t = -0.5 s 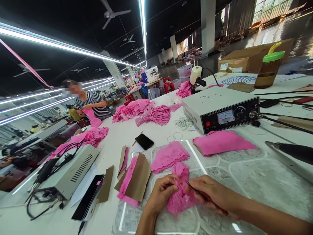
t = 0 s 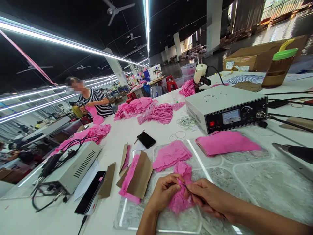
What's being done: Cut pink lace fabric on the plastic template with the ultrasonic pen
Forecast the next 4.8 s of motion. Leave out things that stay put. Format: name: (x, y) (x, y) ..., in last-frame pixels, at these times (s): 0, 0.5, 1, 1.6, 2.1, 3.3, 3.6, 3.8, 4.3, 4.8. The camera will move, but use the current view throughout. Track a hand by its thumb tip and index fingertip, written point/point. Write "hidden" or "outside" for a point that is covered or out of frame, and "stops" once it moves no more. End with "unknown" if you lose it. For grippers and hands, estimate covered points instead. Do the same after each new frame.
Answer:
small black thread snips: (188, 189) (189, 190) (191, 191) (208, 161) (193, 165) (178, 153) (172, 146) (172, 137) (186, 145) (158, 148)
pink lace fabric piece: (181, 189) (181, 189) (182, 189) (189, 176) (187, 181) (187, 184) (172, 170) (167, 159) (172, 157) (170, 161)
left hand: (182, 187)/(181, 190) (183, 188)/(182, 191) (183, 188)/(181, 192) (200, 207)/(199, 207) (206, 213)/(208, 203) (193, 192)/(179, 183) (170, 177)/(167, 167) (162, 176)/(163, 166) (157, 171)/(164, 161) (142, 188)/(142, 178)
right hand: (184, 184)/(186, 198) (183, 184)/(187, 198) (185, 187)/(186, 199) (198, 163)/(202, 167) (191, 171)/(201, 170) (178, 166)/(182, 164) (169, 158)/(174, 159) (167, 149)/(172, 150) (180, 147)/(185, 148) (154, 154)/(154, 156)

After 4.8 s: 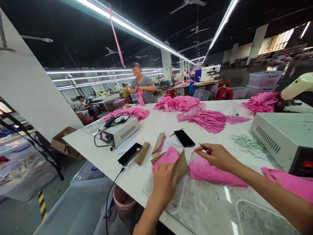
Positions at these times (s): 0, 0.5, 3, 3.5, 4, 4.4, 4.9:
small black thread snips: (205, 149) hidden hidden hidden (273, 194) (271, 211) outside
pink lace fabric piece: (167, 159) (168, 168) hidden hidden (251, 209) (253, 216) (249, 215)
large folded brown paper pattern: (180, 166) (186, 171) (175, 171) stops
brown paper pattern with handwritten number: (142, 153) (142, 153) (148, 144) (153, 140) stops
left hand: (176, 174)/(178, 165) (180, 184)/(186, 177) (146, 149)/(147, 149) (160, 140)/(157, 139) (214, 175)/(205, 153) (222, 210)/(234, 197) (237, 233)/outside
right hand: (198, 151)/(195, 154) (167, 162)/(166, 158) unknown

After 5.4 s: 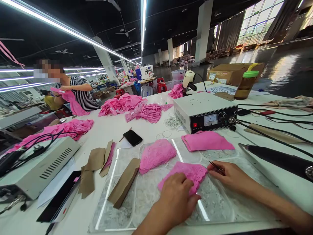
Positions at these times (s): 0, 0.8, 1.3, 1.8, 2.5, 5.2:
small black thread snips: (218, 168) (198, 152) (201, 171) (219, 171) (202, 172) (188, 173)
pink lace fabric piece: (186, 177) (184, 183) (174, 169) (184, 176) (183, 173) (181, 182)
left hand: (196, 197)/(191, 192) (182, 171)/(183, 171) (164, 173)/(166, 175) (198, 196)/(197, 189) (191, 180)/(191, 177) (180, 172)/(185, 177)
right hand: (208, 170)/(210, 175) (185, 159)/(190, 162) (196, 166)/(187, 166) (210, 174)/(208, 174) (194, 177)/(199, 183) (184, 166)/(186, 184)

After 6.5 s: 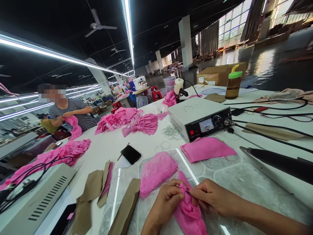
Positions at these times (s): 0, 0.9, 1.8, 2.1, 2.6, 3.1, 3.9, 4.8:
small black thread snips: (192, 193) (203, 179) (224, 223) (213, 212) (211, 209) (212, 209) (209, 170) (205, 202)
pink lace fabric piece: (188, 206) (195, 210) (196, 203) (196, 204) (195, 201) (195, 198) (199, 200) (196, 199)
left hand: (187, 194)/(191, 203) (188, 186)/(191, 191) (198, 224)/(203, 228) (194, 217)/(200, 229) (196, 223)/(200, 219) (197, 213)/(199, 216) (202, 206)/(195, 222) (203, 206)/(209, 221)
right hand: (184, 190)/(196, 210) (195, 184)/(203, 188) (210, 227)/outside (205, 222)/(213, 226) (201, 214)/(212, 223) (202, 212)/(214, 220) (203, 174)/(203, 179) (201, 204)/(216, 227)

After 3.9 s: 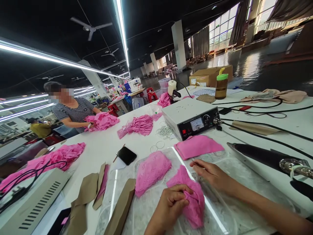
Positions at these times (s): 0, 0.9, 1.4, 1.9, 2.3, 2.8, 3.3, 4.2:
small black thread snips: (198, 164) (194, 194) (195, 194) (193, 167) (179, 170) (208, 180) (213, 187) (182, 158)
pink lace fabric piece: (189, 193) (187, 193) (187, 192) (188, 193) (184, 194) (189, 183) (190, 188) (172, 179)
left hand: (191, 198)/(186, 213) (192, 197)/(198, 211) (192, 197)/(197, 215) (188, 210)/(194, 217) (180, 214)/(183, 219) (204, 222)/(196, 213) (190, 219)/(184, 206) (141, 190)/(150, 191)
right hand: (193, 169)/(193, 173) (191, 196)/(204, 216) (191, 198)/(206, 215) (196, 176)/(178, 168) (183, 174)/(176, 177) (206, 178)/(199, 181) (218, 181)/(202, 184) (172, 163)/(180, 167)

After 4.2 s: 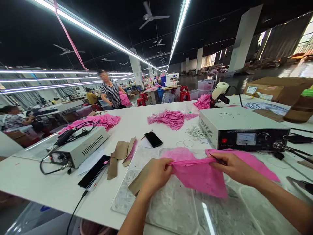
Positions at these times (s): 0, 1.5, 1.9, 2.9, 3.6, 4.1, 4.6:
small black thread snips: (219, 160) hidden (148, 156) (129, 156) (126, 156) (142, 137) (157, 126)
pink lace fabric piece: (200, 174) (177, 164) stops
large folded brown paper pattern: (141, 177) (140, 160) (125, 175) (140, 182) (142, 181) (140, 176) (140, 176)
brown paper pattern with handwritten number: (121, 150) (121, 150) (121, 150) (121, 150) (123, 153) (128, 146) (145, 135)
left hand: (168, 167)/(175, 172) (132, 173)/(137, 170) (114, 179)/(119, 172) (125, 200)/(131, 192) (123, 201)/(130, 193) (121, 199)/(129, 192) (134, 185)/(138, 182)

